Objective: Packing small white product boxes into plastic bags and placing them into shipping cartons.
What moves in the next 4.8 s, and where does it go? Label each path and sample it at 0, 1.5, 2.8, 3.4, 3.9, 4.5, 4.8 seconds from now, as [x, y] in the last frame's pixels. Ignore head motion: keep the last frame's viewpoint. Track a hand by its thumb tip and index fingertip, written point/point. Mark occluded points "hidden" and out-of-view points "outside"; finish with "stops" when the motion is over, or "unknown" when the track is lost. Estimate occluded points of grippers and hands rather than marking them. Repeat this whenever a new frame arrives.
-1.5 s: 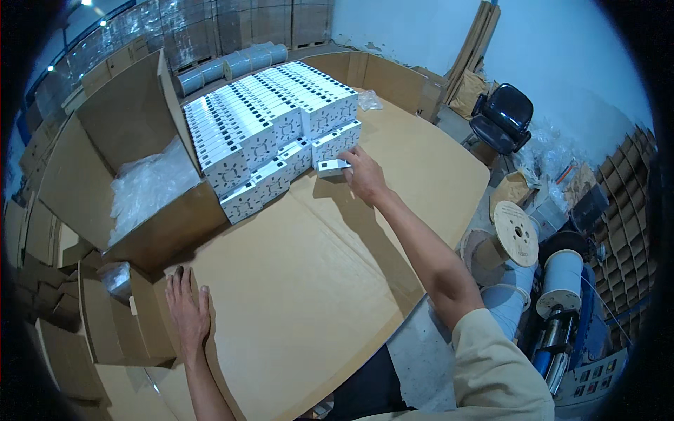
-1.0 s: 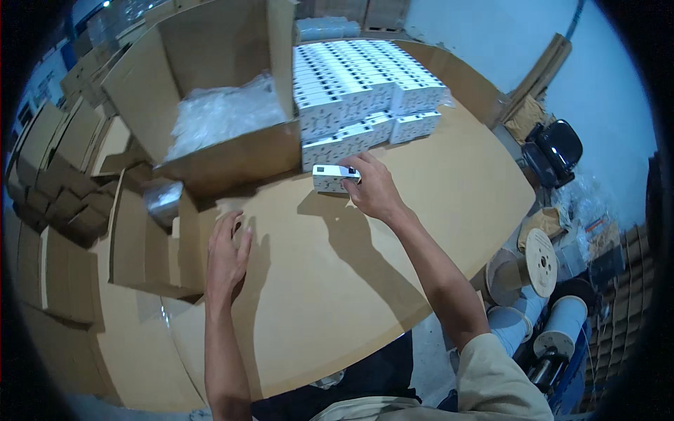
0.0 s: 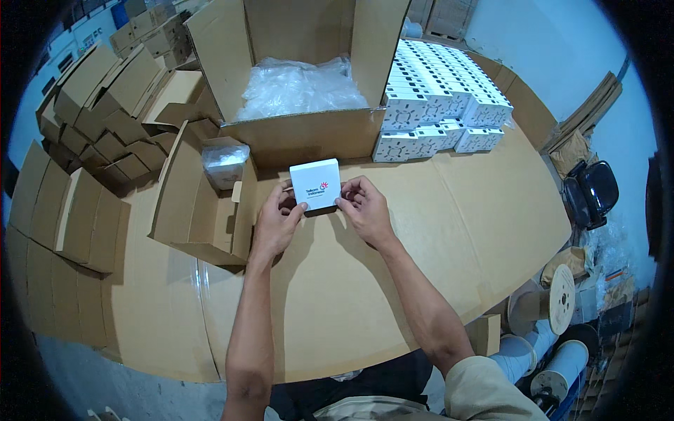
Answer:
clear plastic bag: hidden hidden [324, 21] [332, 227] [333, 232] [345, 224] [326, 246]
left hand: [303, 204]/[295, 183] [311, 73]/[306, 70] [293, 38]/[290, 37] [314, 239]/[304, 227] [317, 243]/[315, 240] [297, 240]/[296, 242] [307, 233]/[314, 240]
right hand: [338, 199]/[343, 191] [360, 196]/[357, 189] [361, 193]/[360, 189] [347, 216]/[345, 210] [355, 202]/[346, 213] [376, 194]/[367, 202] [343, 217]/[339, 220]

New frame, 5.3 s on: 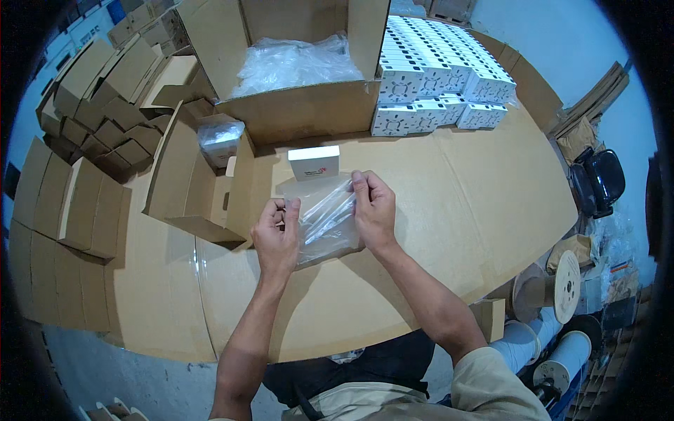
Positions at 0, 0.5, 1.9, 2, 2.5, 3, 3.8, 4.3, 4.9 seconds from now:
clear plastic bag: [325, 220] [302, 211] [319, 221] [323, 219] [330, 224] [324, 224] [325, 233] [321, 224] [319, 218]
left hand: [292, 200]/[294, 211] [263, 197]/[271, 204] [302, 203]/[295, 197] [319, 212]/[304, 199] [329, 226]/[312, 206] [322, 222]/[306, 209] [336, 238]/[315, 209] [331, 237]/[313, 207] [329, 234]/[309, 210]
right hand: [352, 177]/[348, 189] [319, 207]/[329, 205] [339, 188]/[339, 201] [342, 186]/[338, 200] [345, 197]/[345, 180] [340, 207]/[342, 200] [326, 215]/[321, 211] [312, 204]/[311, 202] [350, 158]/[343, 144]

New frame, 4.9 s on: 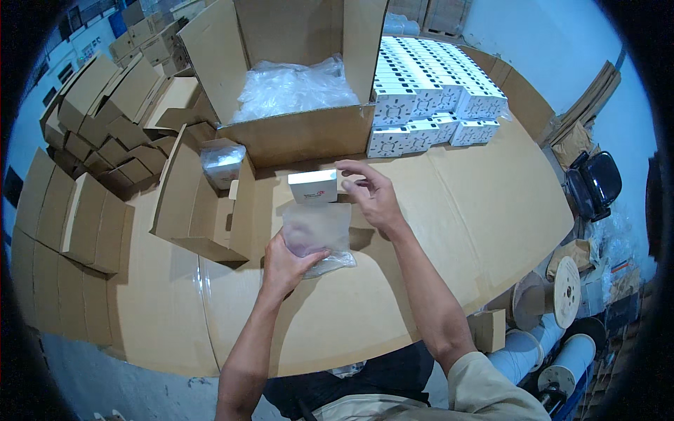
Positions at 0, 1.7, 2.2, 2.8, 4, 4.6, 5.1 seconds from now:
small white product box: [313, 186] [320, 195] [318, 212] [308, 209] [308, 234] [307, 226] [307, 228]
clear plastic bag: [318, 238] [314, 235] [319, 238] [310, 236] [309, 234] [306, 221] [307, 225]
left hand: [328, 253]/[309, 231] [325, 250]/[305, 227] [322, 238]/[309, 223] [297, 221]/[297, 216] [272, 213]/[289, 207] [285, 211]/[286, 193] [303, 222]/[303, 218]
right hand: [347, 180]/[340, 167] [348, 185]/[358, 175] [340, 194]/[346, 185] [337, 203]/[336, 203] [333, 208]/[331, 205] [334, 206]/[333, 194] [328, 217]/[322, 212]

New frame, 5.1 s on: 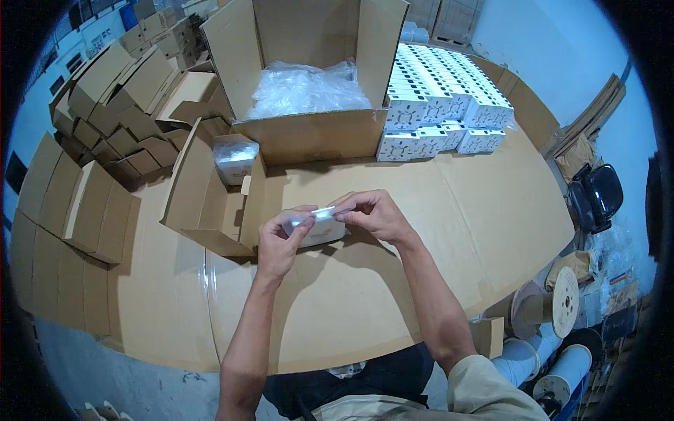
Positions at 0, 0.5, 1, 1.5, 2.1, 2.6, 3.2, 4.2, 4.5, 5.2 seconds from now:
small white product box: [317, 226] [318, 228] [318, 226] [318, 227] [326, 225] [319, 226] [320, 224] [239, 143] [232, 156] [234, 168]
clear plastic bag: [316, 224] [316, 222] [316, 222] [315, 223] [326, 225] [319, 226] [318, 224] [235, 143] [230, 155] [233, 166]
left hand: [312, 221]/[312, 217] [297, 210]/[288, 223] [298, 210]/[291, 219] [298, 213]/[287, 205] [324, 232]/[325, 217] [319, 228]/[308, 211] [323, 232]/[308, 218] [322, 304]/[295, 268] stops
right hand: [337, 217]/[331, 212] [336, 210]/[345, 212] [343, 231]/[331, 220] [336, 228]/[325, 210] [335, 227]/[326, 210] [334, 226]/[329, 211] [337, 218]/[333, 206] [263, 146]/[265, 135] [256, 157]/[257, 142] [249, 168]/[249, 162]

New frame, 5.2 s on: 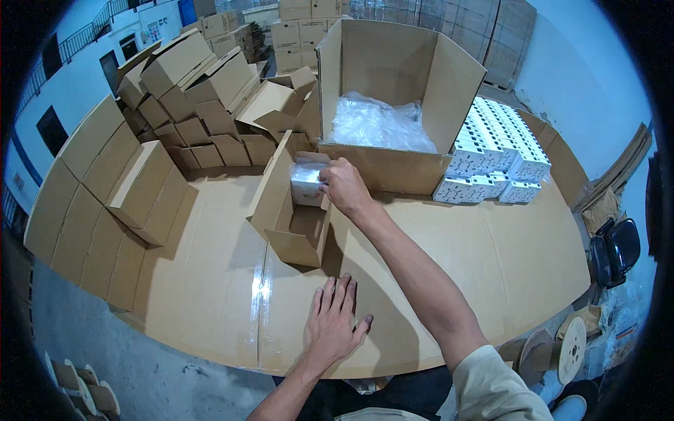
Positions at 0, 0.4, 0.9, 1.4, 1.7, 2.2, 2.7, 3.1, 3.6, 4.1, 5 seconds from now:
small white product box: [533, 169] [533, 169] [533, 169] [533, 169] [533, 169] [535, 169] [553, 185] [510, 207] [415, 232] [399, 214] [395, 225]
left hand: [368, 319]/[350, 283] [369, 318]/[351, 283] [376, 284]/[363, 249] [379, 235]/[374, 208] [377, 235]/[373, 209] [376, 236]/[371, 210] [379, 235]/[373, 210] [380, 244]/[375, 219] [381, 227]/[377, 228] [377, 223]/[371, 219] [370, 237]/[368, 222]
right hand: [321, 186]/[322, 180] [323, 186]/[327, 181] [428, 248]/[425, 230] [516, 211]/[515, 200] [541, 185]/[545, 168] [538, 176]/[542, 162] [549, 192]/[551, 183] [508, 214]/[513, 202] [420, 239]/[419, 225] [411, 230]/[414, 218] [405, 240]/[410, 218]

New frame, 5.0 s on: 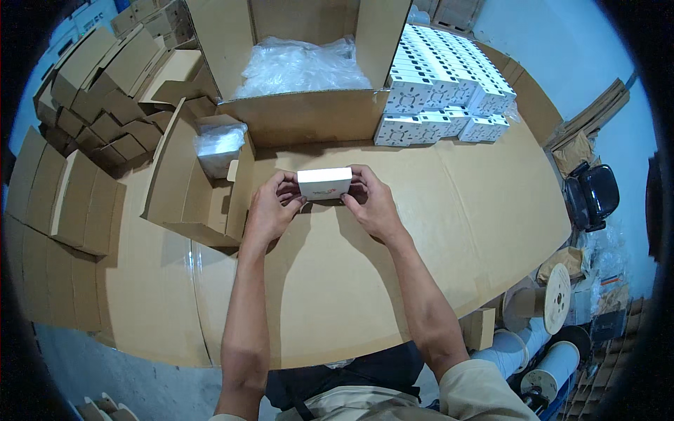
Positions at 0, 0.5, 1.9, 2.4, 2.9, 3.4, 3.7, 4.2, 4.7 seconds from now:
clear plastic bag: hidden hidden hidden [328, 60] [303, 6] [300, 25] [307, 29] [287, 29] [289, 40]
left hand: [303, 199]/[298, 182] [290, 196]/[288, 166] [329, 79]/[325, 73] [325, 57]/[322, 56] outside [277, 16]/[273, 12] [289, 22]/[282, 27] [290, 17]/[271, 26] [285, 28]/[270, 23]
right hand: [344, 197]/[347, 171] [366, 187]/[361, 168] [362, 189]/[359, 179] [363, 189]/[360, 178] [360, 186]/[357, 178] stops

